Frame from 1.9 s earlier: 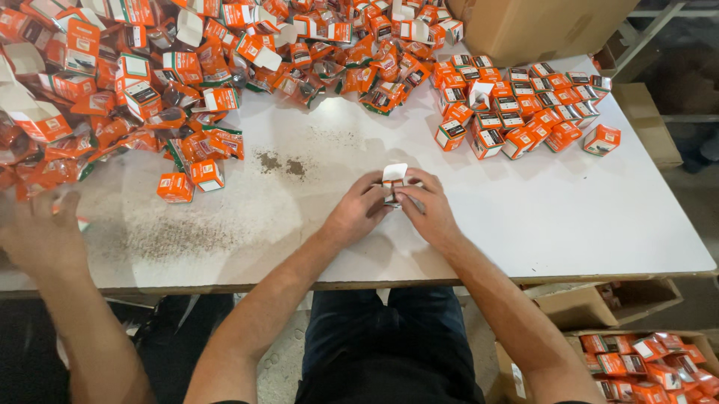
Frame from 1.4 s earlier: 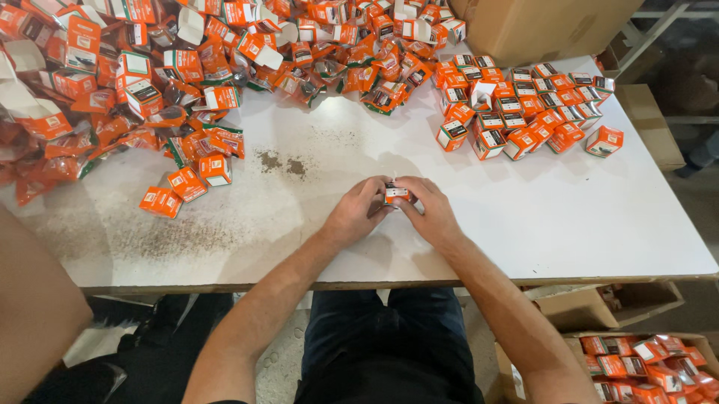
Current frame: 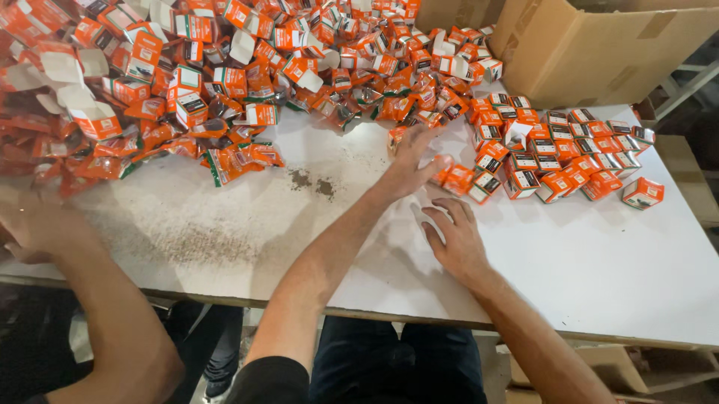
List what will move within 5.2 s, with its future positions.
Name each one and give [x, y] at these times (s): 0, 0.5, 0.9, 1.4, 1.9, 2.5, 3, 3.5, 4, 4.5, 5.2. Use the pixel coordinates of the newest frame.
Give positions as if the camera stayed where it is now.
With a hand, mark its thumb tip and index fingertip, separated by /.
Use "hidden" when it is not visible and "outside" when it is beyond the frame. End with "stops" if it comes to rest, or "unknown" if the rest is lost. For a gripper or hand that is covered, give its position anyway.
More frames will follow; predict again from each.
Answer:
small orange carton: [400, 139] [399, 142] [399, 142] [399, 142] [384, 219] [451, 244] [494, 196] stops
bunch of orange plastic packets: [376, 104] [376, 104] [384, 104] [387, 126] [366, 179] [363, 189] stops
small orange carton with white flap: hidden hidden [363, 110] [368, 149] [351, 195] [347, 178] [360, 182] [393, 214] [405, 235] [404, 233] [408, 241]
orange plastic packet: hidden hidden hidden hidden hidden [413, 214] [400, 209] [477, 213] [445, 217] [432, 229] [436, 253]
left hand: [447, 163]/[440, 127] [277, 135]/[243, 117] [367, 130]/[355, 96] [390, 118]/[385, 105] [373, 162]/[369, 147] [337, 192]/[333, 167] [364, 205]/[349, 176] [395, 235]/[386, 208] [398, 250]/[399, 222] [387, 247]/[388, 233] [406, 262]/[410, 223]
right hand: [427, 228]/[426, 211] [409, 137]/[422, 110] [390, 105]/[415, 78] [392, 125]/[407, 114] [380, 171]/[395, 153] [446, 260]/[455, 233] [393, 230]/[397, 204] [463, 212]/[463, 202] [425, 221]/[432, 221] [419, 225]/[422, 217] [424, 264]/[439, 236]

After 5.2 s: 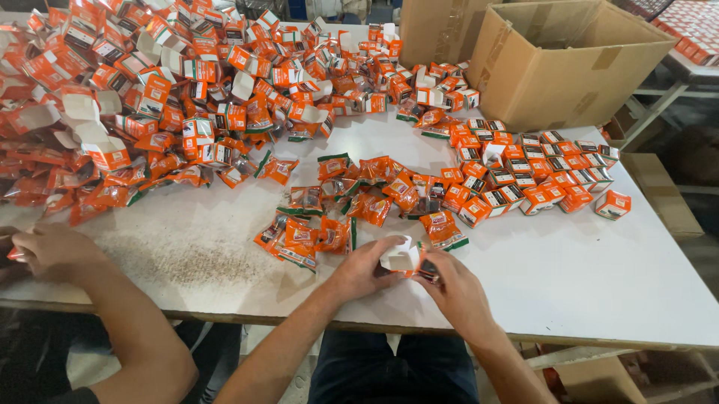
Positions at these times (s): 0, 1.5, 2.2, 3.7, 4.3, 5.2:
small orange carton with white flap: [400, 258] [395, 248] [392, 250] [395, 254] [525, 210] [525, 210]
orange plastic packet: [427, 269] [398, 258] [392, 253] hidden hidden hidden
small orange carton: hidden hidden [258, 223] [258, 223] [258, 223] [253, 207]
left hand: [399, 279]/[401, 240] [389, 274]/[394, 251] [390, 267]/[392, 254] [385, 274]/[390, 265] [397, 275]/[394, 264] [257, 216]/[247, 190]
right hand: [416, 280]/[428, 252] [398, 264]/[400, 248] [397, 264]/[400, 243] [404, 274]/[397, 261] [466, 243]/[469, 223] [444, 259]/[437, 238]

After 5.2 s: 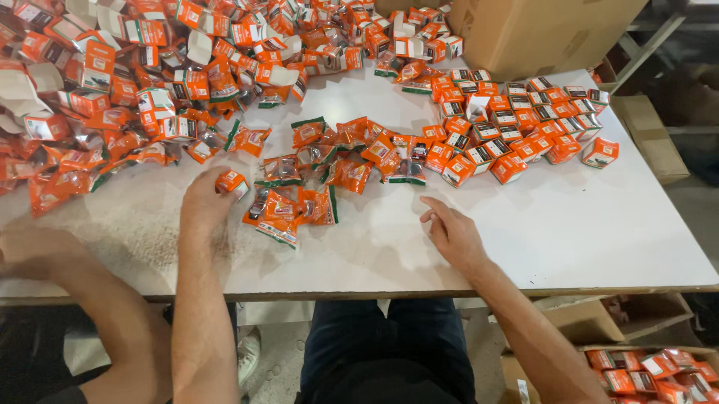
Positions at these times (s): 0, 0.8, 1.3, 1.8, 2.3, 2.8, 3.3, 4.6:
small orange carton: [231, 183] [492, 186] [494, 177] stops
orange plastic packet: hidden [497, 220] [462, 246] [452, 225] [428, 202] [423, 201] hidden [389, 211]
small orange carton with white flap: [178, 129] [178, 129] [178, 129] [334, 147] [401, 208] [399, 209] [393, 211] [391, 205]
left hand: [238, 191]/[224, 165] [286, 164]/[276, 150] [215, 123]/[192, 103] [343, 156]/[326, 129] [392, 224]/[393, 204] [382, 212]/[386, 202] [393, 229]/[386, 203] [392, 229]/[387, 198]
right hand: [433, 221]/[424, 201] [475, 214]/[480, 196] [451, 235]/[446, 225] [434, 214]/[429, 205] [411, 198]/[417, 186] [412, 193]/[419, 184] [410, 199]/[413, 191] [398, 223]/[396, 204]

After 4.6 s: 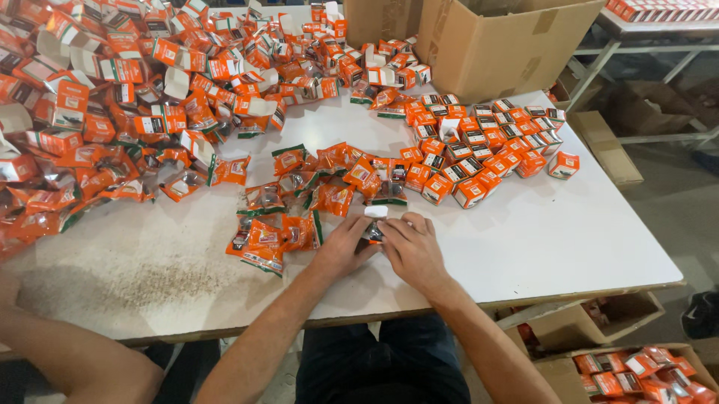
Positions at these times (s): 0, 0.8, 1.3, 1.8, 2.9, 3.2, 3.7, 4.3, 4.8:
small orange carton with white flap: [375, 227] [375, 223] [376, 224] [376, 226] [377, 229] [419, 212] [444, 198] stops
orange plastic packet: [362, 176] [362, 176] [362, 176] [362, 176] [362, 176] [362, 176] [363, 177] [402, 236] [405, 235]
small orange carton with white flap: [199, 148] [199, 148] [199, 148] [199, 148] [199, 148] [199, 148] [199, 148] [200, 145] [336, 198]
left hand: [378, 250]/[371, 220] [373, 245]/[372, 222] [371, 244]/[370, 226] [376, 244]/[372, 227] [372, 248]/[374, 238] [369, 238]/[368, 229] [370, 237]/[368, 233] [246, 147]/[223, 124] [332, 211]/[321, 193]
right hand: [383, 244]/[380, 225] [377, 244]/[378, 224] [383, 239]/[389, 216] [386, 235]/[384, 222] [381, 250]/[379, 232] [414, 219]/[423, 213] [376, 201]/[382, 168] [395, 250]/[390, 234] [385, 235]/[391, 214]

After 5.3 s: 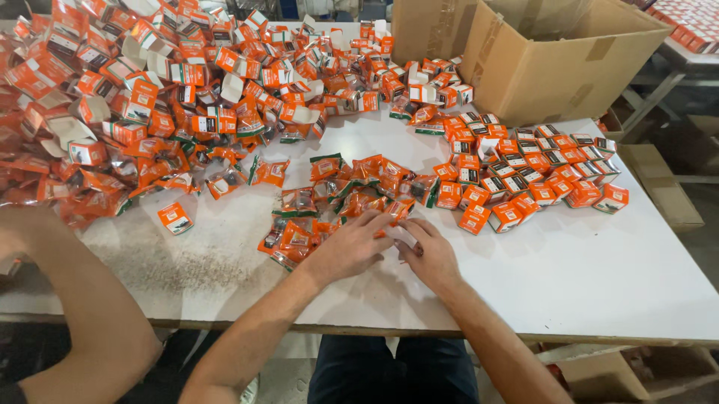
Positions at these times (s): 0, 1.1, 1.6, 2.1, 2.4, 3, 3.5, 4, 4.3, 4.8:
orange plastic packet: [415, 249] [420, 249] [422, 248] [420, 257] [431, 260] [401, 251] [393, 254] [396, 250] hidden hidden
small orange carton with white flap: [393, 233] [393, 247] [396, 245] [398, 244] [398, 248] [396, 252] [397, 246] stops
left hand: [376, 259]/[386, 244] [370, 261]/[379, 248] [394, 267]/[386, 246] [404, 263]/[400, 233] [405, 265]/[405, 228] [404, 270]/[407, 232] [405, 268]/[407, 237] [396, 268]/[391, 237] [397, 265]/[394, 242] [401, 265]/[395, 250]
right hand: [398, 246]/[402, 225] [407, 240]/[407, 232] [411, 240]/[413, 236] [425, 278]/[425, 245] [430, 273]/[445, 253] [403, 264]/[408, 241] [405, 259]/[407, 245] [397, 263]/[400, 246] stops

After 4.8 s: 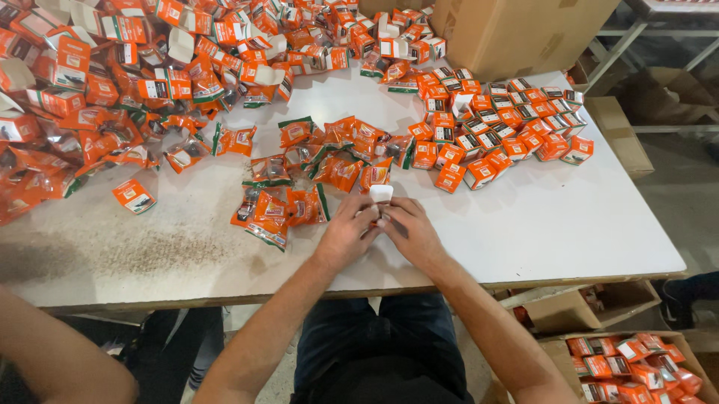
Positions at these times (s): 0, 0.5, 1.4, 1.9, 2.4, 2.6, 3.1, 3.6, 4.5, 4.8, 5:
small orange carton with white flap: [381, 209] [381, 216] [382, 215] [437, 179] stops
orange plastic packet: [375, 175] [375, 175] [375, 175] [372, 174] [385, 200] [381, 208] [376, 232] [370, 231] [387, 199] [395, 206] [401, 197]
small orange carton with white flap: [261, 75] [261, 75] [261, 75] [261, 75] [261, 75] [261, 75] [272, 79] [254, 66] [370, 143] [382, 186] [387, 184]
left hand: [383, 229]/[376, 215] [383, 231]/[374, 202] [377, 234]/[380, 223] [376, 223]/[379, 215] [150, 141]/[113, 133] [189, 159]/[171, 157] [278, 108]/[271, 92] [273, 104]/[269, 62] [372, 179]/[361, 150] [386, 222]/[379, 183] [372, 205]/[378, 178]
right hand: [381, 224]/[381, 208] [385, 225]/[379, 205] [388, 239]/[384, 220] [366, 192]/[368, 168] [382, 205]/[383, 194] [383, 207]/[375, 199] [372, 228]/[364, 220] [366, 231]/[357, 224] [378, 198]/[380, 170] [385, 194]/[384, 178] [390, 196]/[390, 179]

